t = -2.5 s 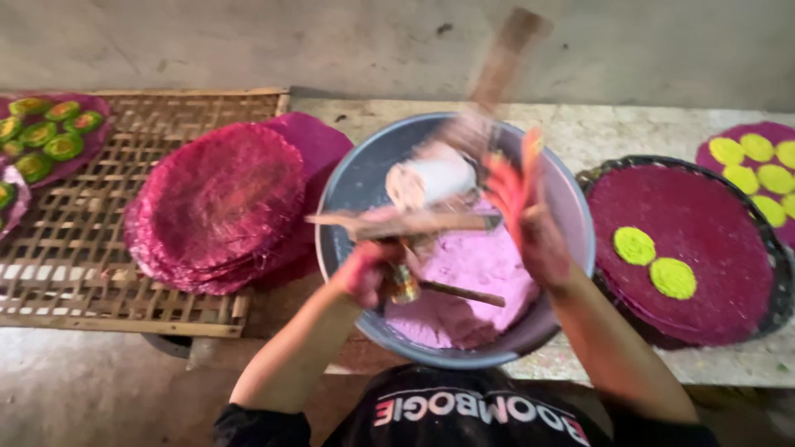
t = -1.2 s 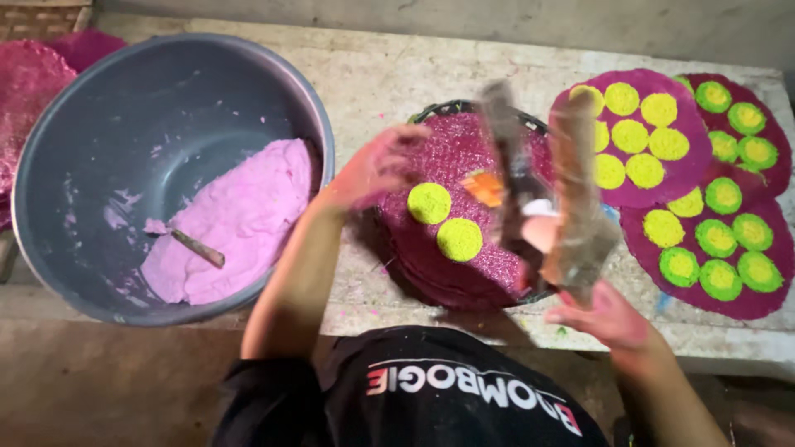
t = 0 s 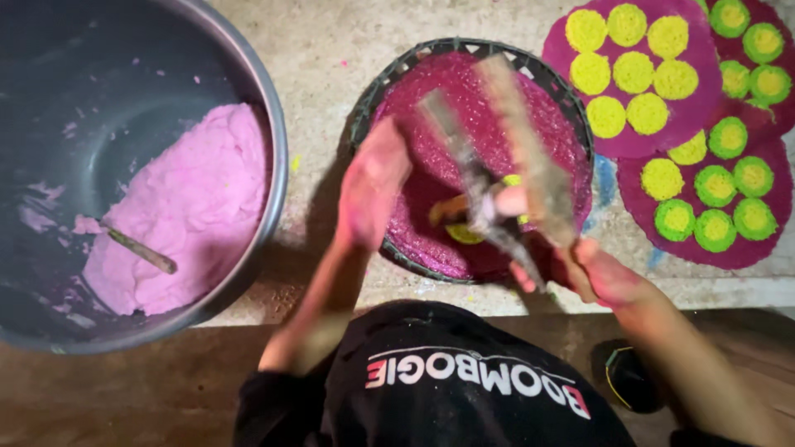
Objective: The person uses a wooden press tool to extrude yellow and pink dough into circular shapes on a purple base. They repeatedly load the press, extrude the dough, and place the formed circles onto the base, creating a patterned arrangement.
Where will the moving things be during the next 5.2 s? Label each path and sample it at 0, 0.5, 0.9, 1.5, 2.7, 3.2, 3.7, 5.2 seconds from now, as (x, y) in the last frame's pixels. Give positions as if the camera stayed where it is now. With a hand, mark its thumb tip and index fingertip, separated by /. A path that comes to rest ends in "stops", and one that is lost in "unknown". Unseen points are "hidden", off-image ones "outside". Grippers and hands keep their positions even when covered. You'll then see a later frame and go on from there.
wooden dough press: (512, 192) (484, 182) (469, 173) (473, 173) (425, 158) (543, 146) (588, 155) (494, 223)
left hand: (375, 163)/(383, 122) (369, 123)/(391, 86) (350, 106)/(379, 89) (354, 105)/(383, 86) (286, 79)/(321, 61) (407, 99)/(441, 102) (431, 180)/(433, 148) (416, 218)/(423, 180)
right hand: (583, 244)/(513, 246) (549, 184)/(523, 229) (527, 181)/(521, 221) (536, 180)/(527, 217) (484, 174)/(478, 207) (627, 151)/(557, 178) (625, 184)/(538, 222) (558, 292)/(488, 250)

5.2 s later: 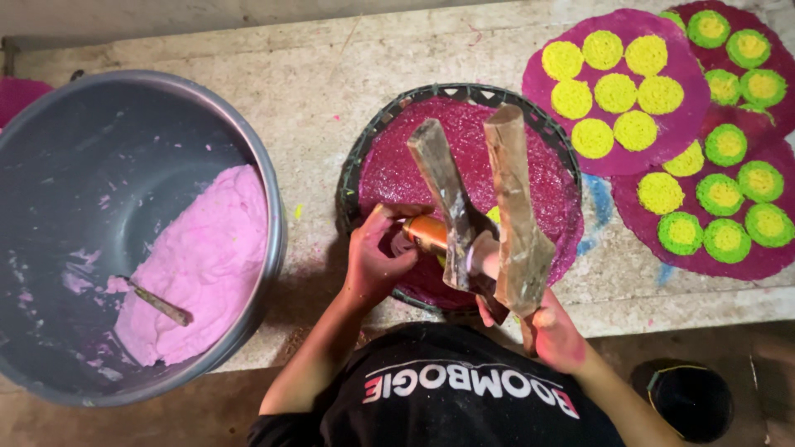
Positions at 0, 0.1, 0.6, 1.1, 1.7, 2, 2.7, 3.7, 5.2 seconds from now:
wooden dough press: (487, 248) (492, 248) (495, 233) (518, 228) (497, 234) (501, 235) (594, 197) (593, 203) (456, 228)
left hand: (414, 248)/(417, 213) (419, 251)/(416, 215) (480, 292)/(449, 246) (460, 285)/(437, 240) (502, 304)/(487, 262) (487, 317)/(496, 293) (417, 263)/(404, 191) (405, 236)/(410, 219) (437, 278)/(458, 237)
right hand: (550, 313)/(486, 275) (552, 302)/(488, 269) (520, 245)/(491, 311) (555, 245)/(483, 301) (522, 325)/(506, 321) (516, 288)/(502, 309) (627, 234)/(535, 253) (618, 243)/(543, 255) (509, 313)/(465, 290)

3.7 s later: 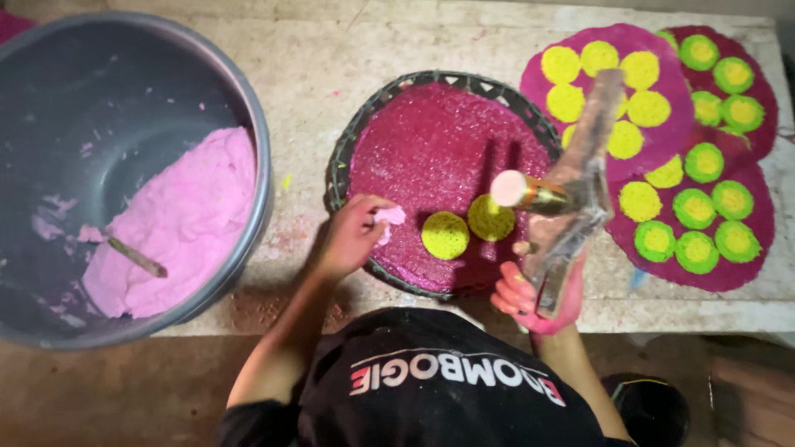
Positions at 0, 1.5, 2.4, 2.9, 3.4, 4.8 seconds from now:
wooden dough press: (569, 205) (436, 216) (527, 209) (560, 201) (520, 195) (425, 198)
round basket tray with purple mat: (445, 184) (445, 184) (449, 180) (444, 183) (430, 172) (430, 172)
left hand: (387, 223)/(393, 208) (414, 266)/(438, 228) (350, 214)/(337, 192) (355, 229)/(324, 211) (352, 168)/(355, 125) (309, 156)/(336, 159)
right hand: (589, 246)/(517, 250) (478, 299)/(439, 277) (584, 290)/(504, 275) (607, 271)/(543, 287) (613, 239)/(513, 267) (478, 201)/(492, 225)

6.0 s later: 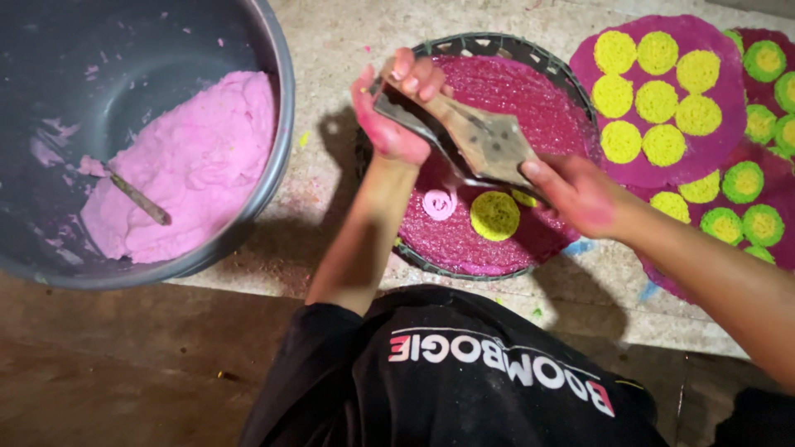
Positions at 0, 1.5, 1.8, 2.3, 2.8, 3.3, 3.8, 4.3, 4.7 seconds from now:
wooden dough press: (478, 147) (552, 189) (544, 200) (515, 147) (433, 136) (431, 195) (524, 188) (504, 127) (419, 132)
left hand: (362, 70)/(396, 81) (425, 81)/(463, 103) (428, 85)/(463, 106) (413, 54)/(444, 69) (306, 43)/(345, 60) (293, 110)/(336, 125) (420, 91)/(450, 110) (401, 32)/(432, 50) (298, 47)/(335, 61)
right hand: (530, 165)/(520, 169) (629, 212)/(624, 264) (615, 223)/(579, 252) (576, 174)/(579, 206) (491, 158)/(488, 170) (495, 212)/(476, 228) (582, 209)/(581, 259) (558, 151)/(563, 184) (474, 150)/(476, 170)

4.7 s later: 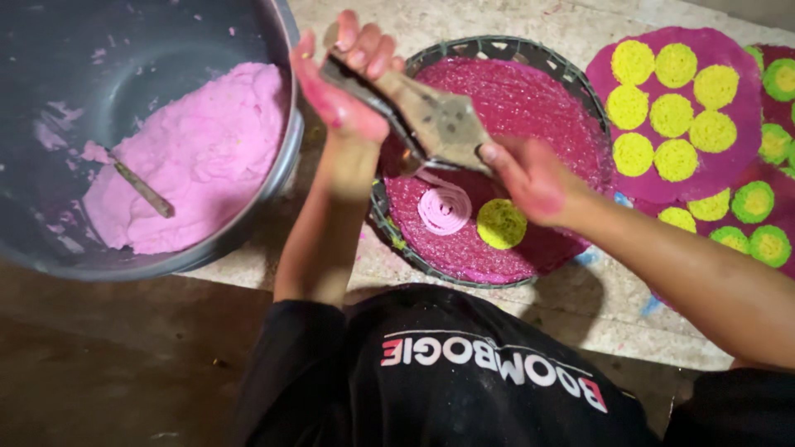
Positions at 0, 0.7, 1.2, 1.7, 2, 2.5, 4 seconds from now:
wooden dough press: (429, 127) (494, 217) (509, 217) (572, 191) (610, 204) (618, 217) (435, 279)
left hand: (306, 35)/(343, 50) (389, 118)/(421, 136) (430, 222)/(443, 197) (446, 214)/(454, 171) (460, 209)/(471, 186) (466, 206)/(478, 188) (420, 319)/(444, 256)
right hand: (485, 147)/(486, 168) (551, 235)/(551, 275) (565, 246)/(531, 261) (608, 240)/(562, 247) (635, 266)/(573, 263) (647, 280)/(570, 270) (521, 341)/(530, 256)

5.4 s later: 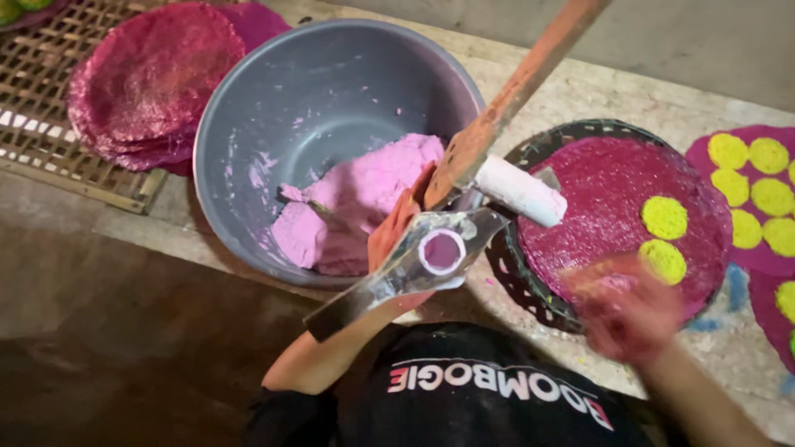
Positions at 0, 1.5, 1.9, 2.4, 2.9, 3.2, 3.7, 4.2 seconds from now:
wooden dough press: (447, 217) (193, 215) (188, 213) (172, 216) (171, 204) (240, 190) (307, 177) (306, 176)
thin dough spatula: (333, 219) (333, 219) (292, 205) (288, 187) (330, 234) (378, 192) (391, 169) (396, 184)
scoop of pink dough: hidden hidden hidden hidden hidden (308, 198) (312, 180) (306, 181)
left hand: (465, 239)/(432, 183) (219, 209)/(166, 190) (220, 205)/(166, 189) (217, 217)/(157, 197) (219, 205)/(158, 186) (271, 193)/(227, 161) (339, 181)/(317, 149) (335, 194)/(302, 136)
right hand: (591, 288)/(589, 280) (377, 201)/(367, 189) (301, 215)/(300, 199) (297, 188)/(296, 184) (349, 236)/(328, 232) (402, 189)/(385, 195) (372, 196)/(357, 185) (359, 197)/(349, 182)

